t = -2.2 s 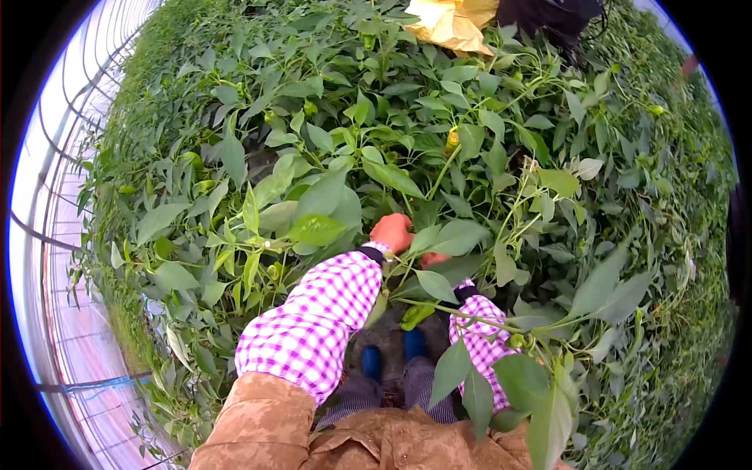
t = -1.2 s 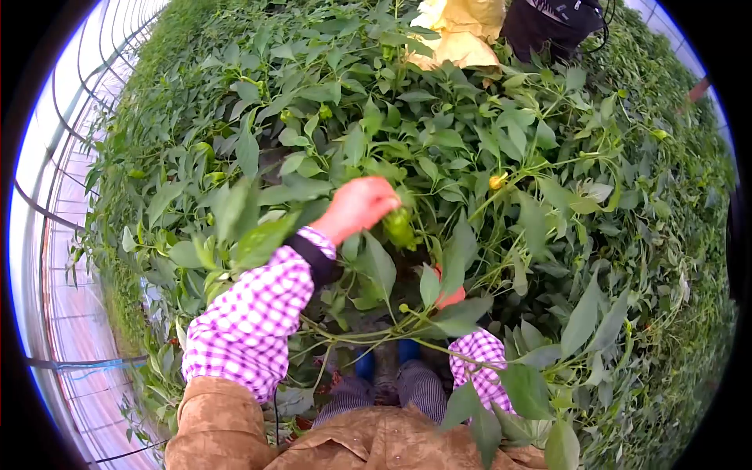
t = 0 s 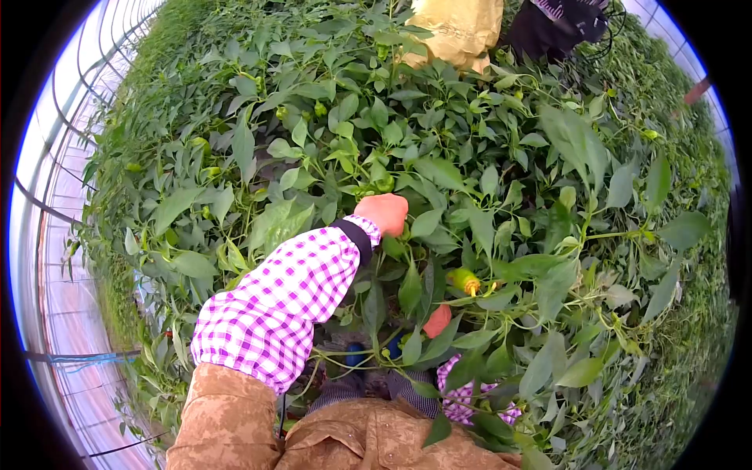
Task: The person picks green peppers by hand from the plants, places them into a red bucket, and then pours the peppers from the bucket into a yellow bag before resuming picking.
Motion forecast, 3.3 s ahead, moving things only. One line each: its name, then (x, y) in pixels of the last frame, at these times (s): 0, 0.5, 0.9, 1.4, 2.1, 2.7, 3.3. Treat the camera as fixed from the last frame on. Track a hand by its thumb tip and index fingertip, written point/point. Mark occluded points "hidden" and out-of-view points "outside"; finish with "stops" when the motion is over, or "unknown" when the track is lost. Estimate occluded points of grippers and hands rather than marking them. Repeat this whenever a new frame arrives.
pair of long green peppers: hidden (333, 173) (99, 302) (151, 362) (260, 388) (246, 389) hidden
large green pepper: hidden hidden (441, 344) (302, 259) (218, 294) (177, 322) (175, 357)
left hand: (397, 230)/(390, 220) (352, 108)/(355, 119) (76, 285)/(87, 292) (141, 347)/(145, 350) (242, 397)/(248, 395) (241, 402)/(246, 400) (264, 393)/(264, 392)
right hand: (422, 290)/(429, 282) (428, 274)/(431, 271) (430, 293)/(433, 292) (288, 228)/(285, 231) (197, 265)/(204, 263) (162, 306)/(169, 304) (170, 347)/(169, 350)

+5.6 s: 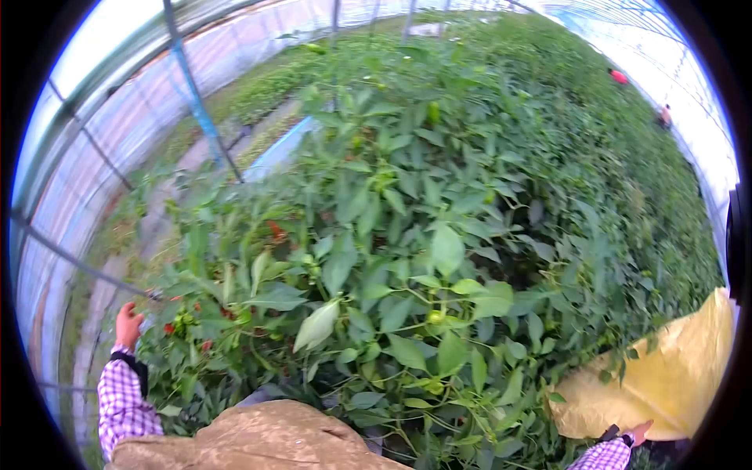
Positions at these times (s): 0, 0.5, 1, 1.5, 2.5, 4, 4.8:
yellow bag: (652, 382) (644, 365) (503, 235) (285, 43) (250, 179) stops
left hand: (139, 314)/(132, 300) (171, 263)/(185, 256) (293, 301)/(371, 348) (178, 130)/(209, 129) (169, 333)/(166, 332) (278, 392)/(278, 391) (260, 386)/(256, 380)
right hand: (652, 416)/(639, 425) (708, 353)/(701, 353) unknown

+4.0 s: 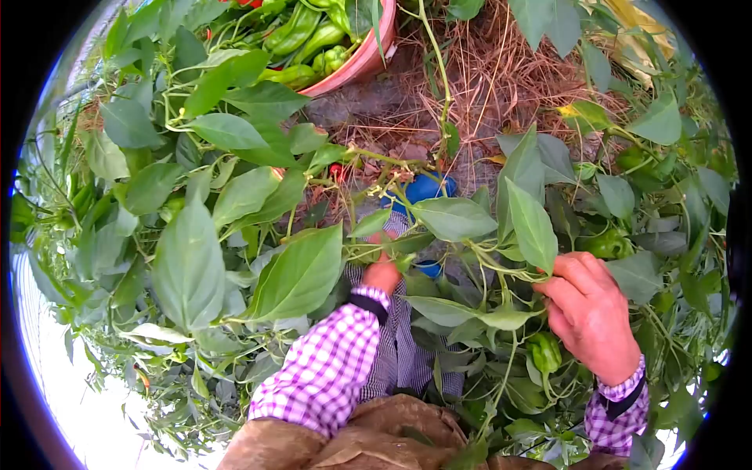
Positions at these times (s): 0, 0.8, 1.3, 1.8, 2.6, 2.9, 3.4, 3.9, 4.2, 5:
leafy pepper branch: (493, 288) (493, 288) (493, 288) (493, 288) (493, 288) (513, 314) (328, 128) (250, 125) (254, 157) (354, 310)
left hand: (394, 263)/(389, 250) (339, 164)/(340, 149) (369, 213)/(368, 194) (383, 351)/(344, 294) (610, 304)/(621, 258) (550, 346)/(579, 298) (519, 195)/(500, 225) (478, 253)/(438, 280) (436, 313)/(429, 308) (517, 412)/(552, 339)
right hand: (558, 301)/(550, 284) (561, 299)/(557, 279) (556, 307)/(552, 291) (585, 356)/(601, 328) outside outside (494, 414)/(494, 405) (524, 351)/(541, 334) (502, 359)/(501, 334) (562, 323)/(574, 272)

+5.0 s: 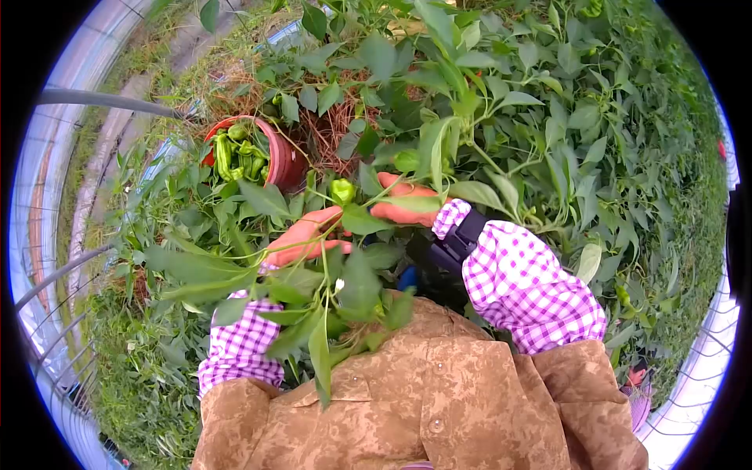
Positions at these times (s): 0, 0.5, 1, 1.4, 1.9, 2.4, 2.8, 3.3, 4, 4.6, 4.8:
leafy pepper branch: (294, 264) (270, 244) (258, 267) (269, 265) (246, 185) (183, 214) (188, 248) (172, 301) (183, 328) (200, 303) (180, 304)
left hand: (346, 242)/(357, 210) (325, 221)/(318, 213) (305, 249)/(295, 227) (264, 235)/(278, 225) (246, 206)/(230, 122) (224, 179)/(199, 149) (231, 212)/(204, 177) (136, 275)/(166, 260) (170, 323)/(174, 304) (238, 400)/(244, 374) (260, 393)/(267, 375)
right hand: (362, 202)/(371, 184) (421, 319)/(409, 300) (374, 186)/(366, 158) (301, 208)/(289, 172) (273, 231)/(258, 189) (356, 124)/(349, 89) (276, 139)/(272, 128) (403, 133)/(400, 94) (431, 80)/(426, 63) (424, 74)/(419, 60) (431, 35)/(418, 37)

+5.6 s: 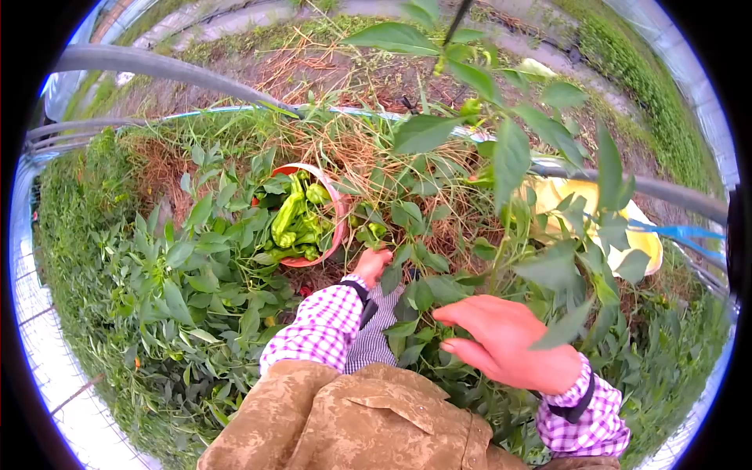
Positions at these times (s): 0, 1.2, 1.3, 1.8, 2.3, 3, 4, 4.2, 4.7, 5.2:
bunch of glossy green peppers: hidden hidden hidden (430, 197) (430, 197) (366, 236) (339, 265) (451, 274) hidden hidden
left hand: (390, 250)/(388, 242) (362, 286)/(363, 279) (366, 286)/(370, 284) (365, 248)/(364, 249) (406, 198)/(399, 182) (368, 192)/(365, 192) (375, 216)/(374, 213) (489, 228)/(495, 228) (515, 219)/(518, 198) (535, 220)/(533, 212)
right hand: (453, 342)/(450, 308) (393, 218)/(410, 203) (390, 216)/(403, 203) (433, 219)/(432, 210) (408, 239)/(409, 228) (397, 206)/(390, 188) (474, 230)/(479, 223) (474, 324)/(464, 308) (534, 224)/(530, 221) (551, 208)/(541, 215)

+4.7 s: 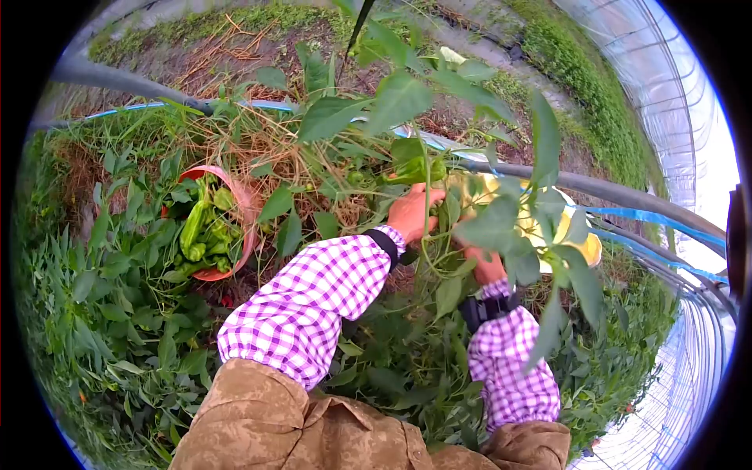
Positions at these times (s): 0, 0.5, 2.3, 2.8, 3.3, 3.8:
bunch of glossy green peppers: hidden hidden hidden outside (462, 452) (424, 367)
left hand: (437, 219)/(440, 194) (461, 220)/(459, 210) unknown
right hand: (460, 224)/(455, 220) (480, 206)/(467, 214) unknown

